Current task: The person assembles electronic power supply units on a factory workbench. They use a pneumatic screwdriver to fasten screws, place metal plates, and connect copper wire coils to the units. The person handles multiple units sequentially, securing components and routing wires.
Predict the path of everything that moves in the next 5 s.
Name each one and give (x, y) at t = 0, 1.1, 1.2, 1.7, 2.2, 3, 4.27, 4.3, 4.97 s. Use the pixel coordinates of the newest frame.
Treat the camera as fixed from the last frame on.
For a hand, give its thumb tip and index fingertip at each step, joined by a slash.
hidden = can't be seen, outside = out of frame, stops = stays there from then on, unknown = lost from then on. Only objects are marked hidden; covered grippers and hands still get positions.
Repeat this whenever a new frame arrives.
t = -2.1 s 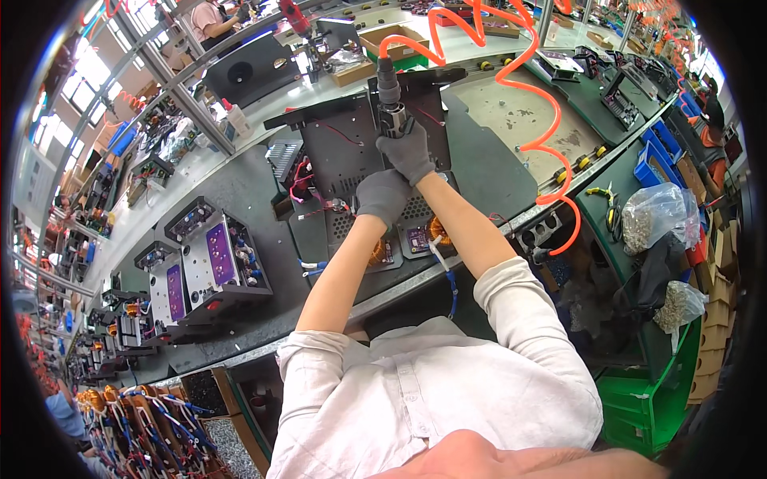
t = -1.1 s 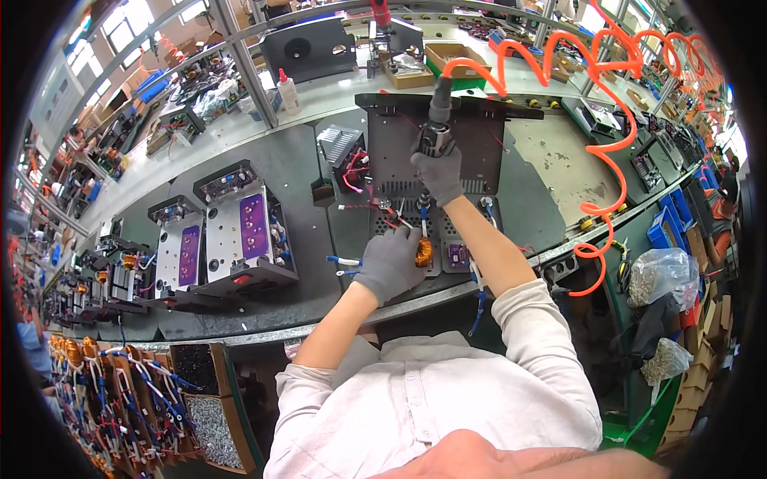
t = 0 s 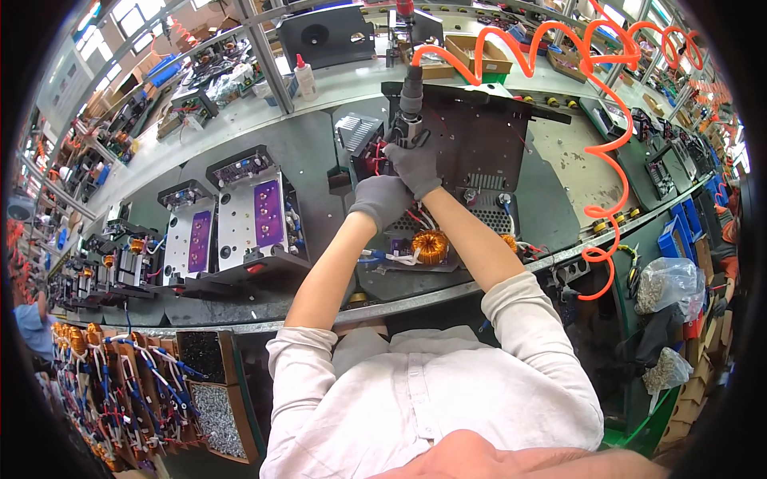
dark gray pneumatic screwdriver: (410, 115) (534, 186) (585, 247) (609, 295) hidden hidden hidden hidden hidden
black power supply chassis with copper coil: (419, 192) (434, 179) (438, 180) (437, 184) (419, 188) (412, 189) (436, 241) (436, 243) (452, 243)
black power supply chassis with copper coil: (489, 184) (489, 184) (489, 184) (489, 184) (489, 184) (538, 198) (554, 187) stops
left hand: (409, 195)/(399, 196) (453, 249)/(436, 222) (459, 260)/(443, 223) (454, 264)/(436, 228) (444, 272)/(422, 238) (441, 277)/(422, 238) (436, 200)/(437, 189) (436, 209)/(436, 198) (414, 292)/(433, 278)
right hand: (387, 147)/(389, 142) (474, 202)/(481, 177) (522, 263)/(533, 239) (602, 286)/(613, 284) (542, 302)/(542, 296) (524, 273)/(529, 225) (423, 249)/(417, 209) (421, 243)/(433, 201) (444, 251)/(438, 235)

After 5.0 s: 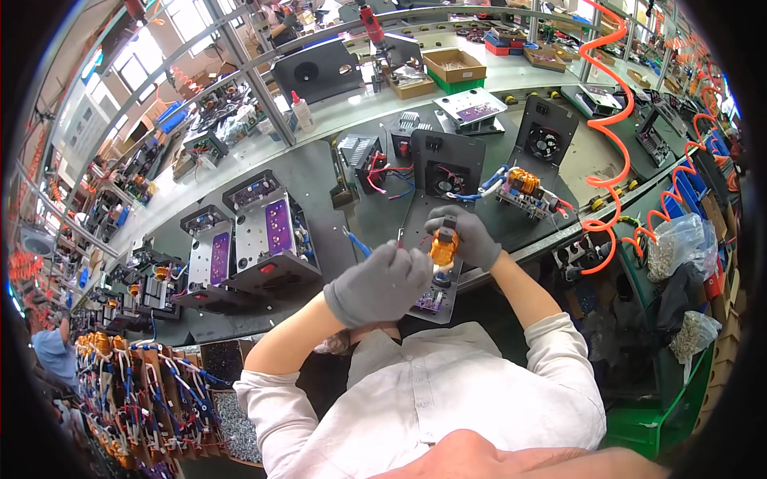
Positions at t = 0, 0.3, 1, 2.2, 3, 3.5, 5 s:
black power supply chassis with copper coil: (437, 228) (433, 230) (429, 229) (443, 220) (414, 222) (398, 200) (416, 179)
black power supply chassis with copper coil: (535, 165) (535, 165) (535, 165) (535, 165) (535, 165) (535, 165) (524, 199)
left hand: (406, 274)/(420, 258) (385, 282)/(392, 266) (409, 218)/(400, 211) (456, 253)/(430, 232) (324, 249)/(324, 227) (459, 307)/(461, 295) (508, 145)/(520, 156)
right hand: (438, 242)/(430, 228) (459, 243)/(452, 226) (436, 247)/(444, 221) (434, 254)/(424, 242) (395, 261)/(427, 247) (359, 218)/(368, 192) (547, 210)/(529, 197)

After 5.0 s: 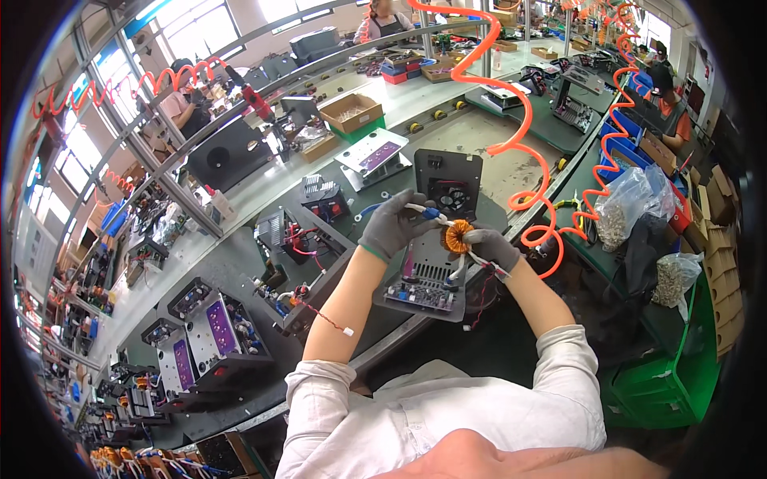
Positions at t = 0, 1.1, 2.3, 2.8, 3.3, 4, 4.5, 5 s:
black power supply chassis with copper coil: (304, 256) (304, 256) (304, 256) (323, 268) (321, 247) stops
black power supply chassis with copper coil: (436, 237) (441, 241) (438, 225) (419, 197) stops
left hand: (405, 190)/(421, 196) (449, 317)/(430, 289) (357, 302)/(351, 285) (318, 299)/(304, 282) (333, 267)/(322, 253) (311, 385)/(301, 376) outside outside
right hand: (465, 238)/(445, 230) (433, 268)/(416, 248) (456, 269)/(468, 243) (399, 211)/(421, 197) (425, 291)/(418, 288) (499, 258)/(490, 252) (460, 279)/(450, 262) (460, 291)/(447, 265)

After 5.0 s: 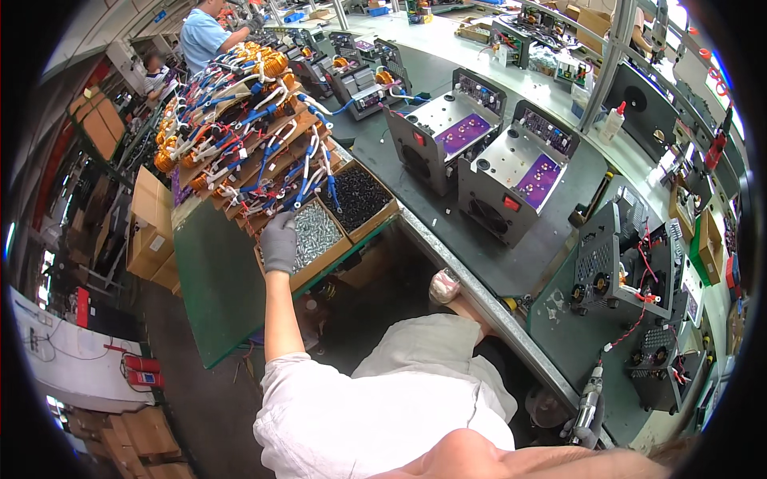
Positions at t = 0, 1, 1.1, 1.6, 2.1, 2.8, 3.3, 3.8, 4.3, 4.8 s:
silver pneumatic screwdriver: (587, 410) (559, 422) (559, 418) (549, 414) (552, 410) (544, 396) (546, 373) (543, 377) (545, 398) (556, 421)
left hand: (292, 219)/(291, 214) (581, 313)/(583, 315) (579, 310)/(582, 315) (578, 326)/(571, 330) (583, 314)/(584, 325) (568, 310)/(571, 314) (463, 276)/(463, 267) (306, 223)/(300, 218) (512, 304)/(521, 295) (612, 313)/(632, 283)
right hand: (581, 422)/(600, 398) (556, 429)/(566, 396) (552, 432)/(562, 392) (541, 421)/(556, 380) (547, 415)/(564, 373) (538, 407)/(552, 365) (533, 394)/(549, 348) (533, 393)/(547, 354) (536, 411)/(556, 370) (550, 426)/(569, 392)

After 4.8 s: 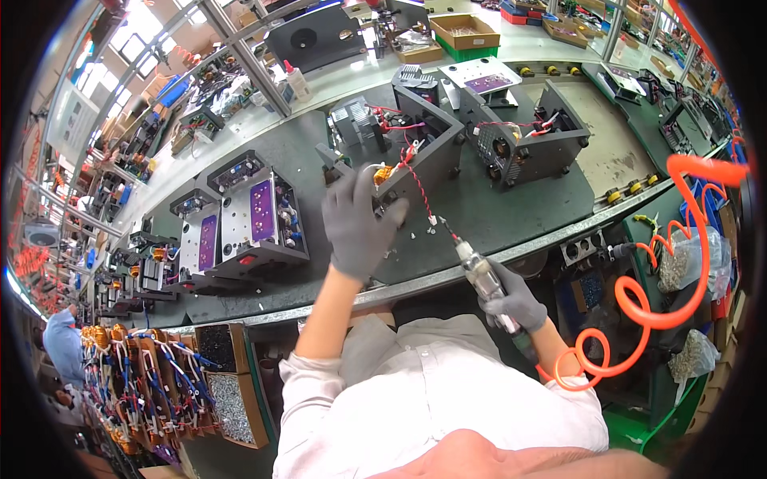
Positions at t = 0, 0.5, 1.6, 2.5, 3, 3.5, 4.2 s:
silver pneumatic screwdriver: (493, 295) (472, 282) (462, 265) (476, 299) (468, 297) (473, 276) (464, 265)
left hand: (404, 200)/(379, 170) (400, 146)/(385, 165) (398, 146)/(382, 163) (400, 227)/(410, 228) (406, 224)/(412, 233) (380, 167)/(379, 162) (373, 166)/(372, 167)
right hand: (487, 308)/(475, 266) (465, 290)/(449, 251) (451, 274)/(440, 235) (473, 313)/(452, 271) (466, 316)/(450, 263) (468, 292)/(453, 247) (454, 269)/(436, 231)

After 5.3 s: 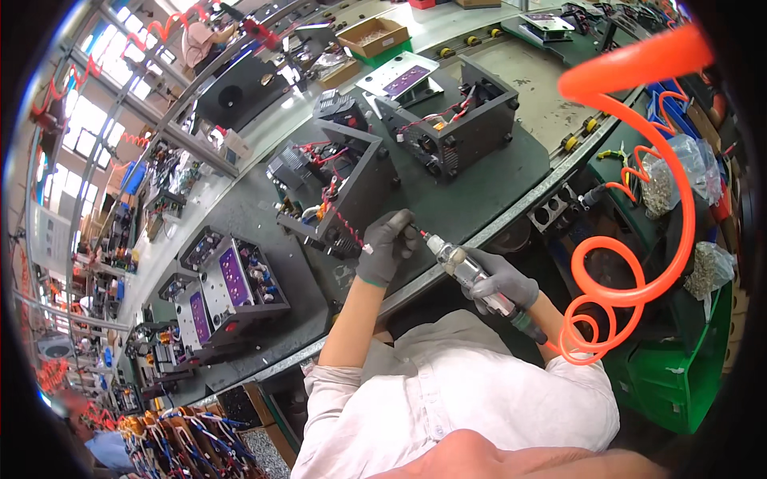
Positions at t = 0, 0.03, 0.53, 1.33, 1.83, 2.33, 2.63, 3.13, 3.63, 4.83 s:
silver pneumatic screwdriver: (478, 283) (481, 281) (512, 256) (520, 225) (514, 222) (514, 219) (515, 255) (491, 276) (487, 280) (509, 253)
left hand: (402, 213)/(412, 216) (403, 211)/(414, 214) (447, 179)/(451, 190) (471, 114)/(448, 123) (464, 97)/(447, 119) (457, 106)/(443, 108) (409, 204)/(400, 192) (387, 242)/(380, 242) (413, 235)/(404, 228) (447, 183)/(452, 188)
right hand: (477, 293)/(451, 257) (478, 292)/(453, 255) (510, 274)/(491, 228) (515, 233)/(498, 206) (509, 224)/(491, 202) (515, 222)/(494, 199) (510, 253)/(487, 230) (490, 283)/(463, 253) (480, 288)/(458, 255) (508, 261)/(481, 223)

